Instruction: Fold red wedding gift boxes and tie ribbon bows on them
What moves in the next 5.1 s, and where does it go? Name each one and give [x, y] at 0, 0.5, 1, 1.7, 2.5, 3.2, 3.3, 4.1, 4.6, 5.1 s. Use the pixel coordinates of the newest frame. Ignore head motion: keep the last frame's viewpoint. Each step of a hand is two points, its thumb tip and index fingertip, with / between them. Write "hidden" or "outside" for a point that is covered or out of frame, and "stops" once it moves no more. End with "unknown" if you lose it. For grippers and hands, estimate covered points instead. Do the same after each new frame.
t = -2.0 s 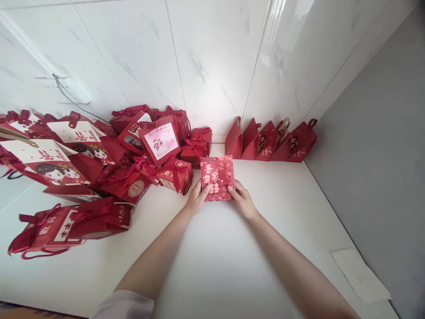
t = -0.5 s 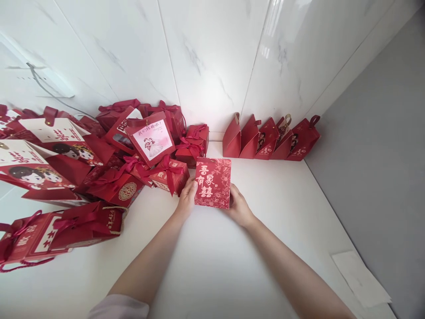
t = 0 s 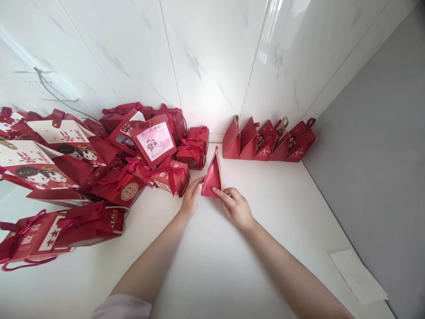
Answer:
red floral triangular gift box: [212, 178] [212, 161] [214, 144] stops
red ribbon box with white double-happiness label: [171, 176] [171, 176] [171, 179] [216, 191] [217, 190] [217, 192] [217, 192] [220, 196] [221, 197] [224, 200]
red triangular gift box with pink panel: [154, 142] [154, 142] [154, 142] [154, 142] [161, 171] [266, 167] [265, 168] [269, 163] stops
left hand: [201, 184]/[207, 176] [204, 192]/[204, 182] [166, 182]/[155, 174] [198, 193]/[200, 182] [201, 197]/[201, 183] [214, 208]/[202, 178] [214, 209]/[202, 178] [217, 215]/[207, 184] [218, 217]/[204, 184] [220, 220]/[208, 186]
right hand: [223, 199]/[213, 189] [214, 192]/[210, 180] [197, 179]/[197, 171] [237, 186]/[232, 185] [174, 161]/[178, 166] [277, 161]/[278, 164] [270, 165]/[274, 164] [236, 190]/[235, 185] [240, 192]/[241, 192] [237, 186]/[238, 187]

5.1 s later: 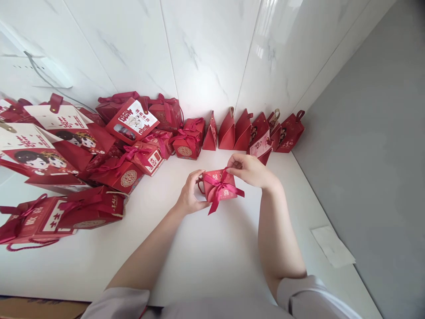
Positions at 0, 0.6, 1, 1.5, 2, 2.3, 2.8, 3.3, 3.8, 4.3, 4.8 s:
red ribbon box with white double-happiness label: [218, 185] [217, 182] [216, 182] [216, 183] [208, 179] [206, 179] [209, 173] [210, 168] [211, 167] [208, 166] [219, 164]
left hand: [215, 203]/[204, 171] [214, 199]/[202, 169] [213, 200]/[202, 169] [212, 200]/[203, 170] [200, 177]/[198, 163] [197, 176]/[197, 163] [196, 173]/[201, 164] [193, 168]/[203, 161] [193, 168]/[199, 160] [195, 172]/[199, 161] [207, 177]/[202, 162]
right hand: [230, 170]/[231, 171] [223, 173]/[223, 164] [221, 175]/[220, 169] [224, 166]/[224, 169] [225, 156]/[219, 164] [236, 170]/[224, 168] [219, 181]/[218, 166] [220, 180]/[220, 165] [223, 183]/[226, 164] [226, 179]/[230, 163] [216, 184]/[236, 160]

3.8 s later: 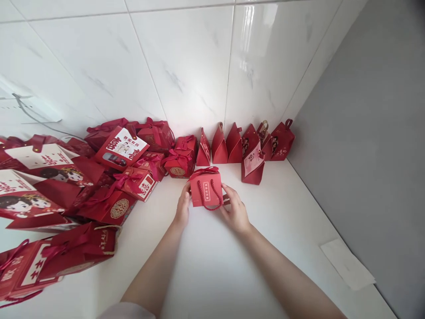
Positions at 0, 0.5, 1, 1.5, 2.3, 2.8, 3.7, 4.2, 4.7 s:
red ribbon box with white double-happiness label: [206, 189] [203, 188] [214, 185] [203, 186] [212, 190] [213, 190] [222, 199] [221, 201] [204, 190]
left hand: [187, 192]/[193, 181] [190, 196]/[193, 182] [203, 201]/[197, 183] [185, 189]/[201, 189] [193, 190]/[217, 196] [194, 190]/[217, 195] [214, 208]/[207, 191] [221, 221]/[205, 187] [213, 209]/[191, 190]
right hand: [220, 204]/[222, 185] [223, 201]/[225, 182] [213, 207]/[231, 179] [218, 204]/[220, 185] [222, 200]/[229, 181] [222, 200]/[229, 181] [232, 185]/[214, 188] [228, 193]/[222, 185] [225, 193]/[225, 187]

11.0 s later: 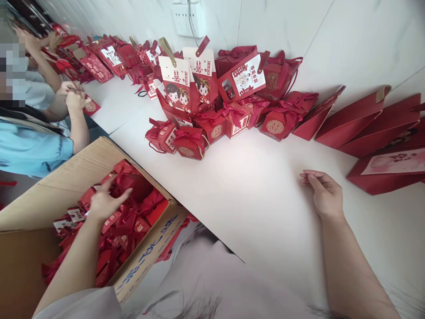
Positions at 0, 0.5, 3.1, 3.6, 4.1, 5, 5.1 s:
red ribbon box with round gold emblem: [190, 143] [190, 143] [190, 143] [189, 137] [215, 158] [281, 164] [282, 165]
dark red gift box with ribbon bow: [131, 185] [91, 189] hidden hidden hidden hidden hidden
left hand: [129, 189]/[113, 178] [97, 190]/[80, 186] unknown
right hand: [308, 175]/[305, 172] [307, 175]/[304, 173] [303, 170]/[296, 169] [304, 168]/[295, 167] [304, 166]/[295, 165] [314, 161]/[300, 163] [315, 162]/[301, 164]

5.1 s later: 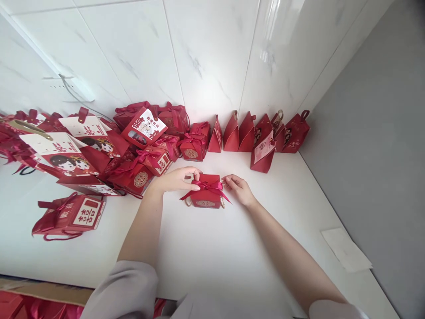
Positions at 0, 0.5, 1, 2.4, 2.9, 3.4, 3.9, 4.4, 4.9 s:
left hand: [201, 188]/[197, 183] [199, 187]/[194, 188] [196, 197]/[194, 193] unknown
right hand: [227, 178]/[223, 181] [221, 187]/[225, 204] [214, 202]/[219, 209] [244, 190]/[245, 195] [241, 194]/[240, 197] [236, 196]/[236, 201] [236, 189]/[239, 197] [227, 199]/[236, 204] [226, 190]/[234, 197]

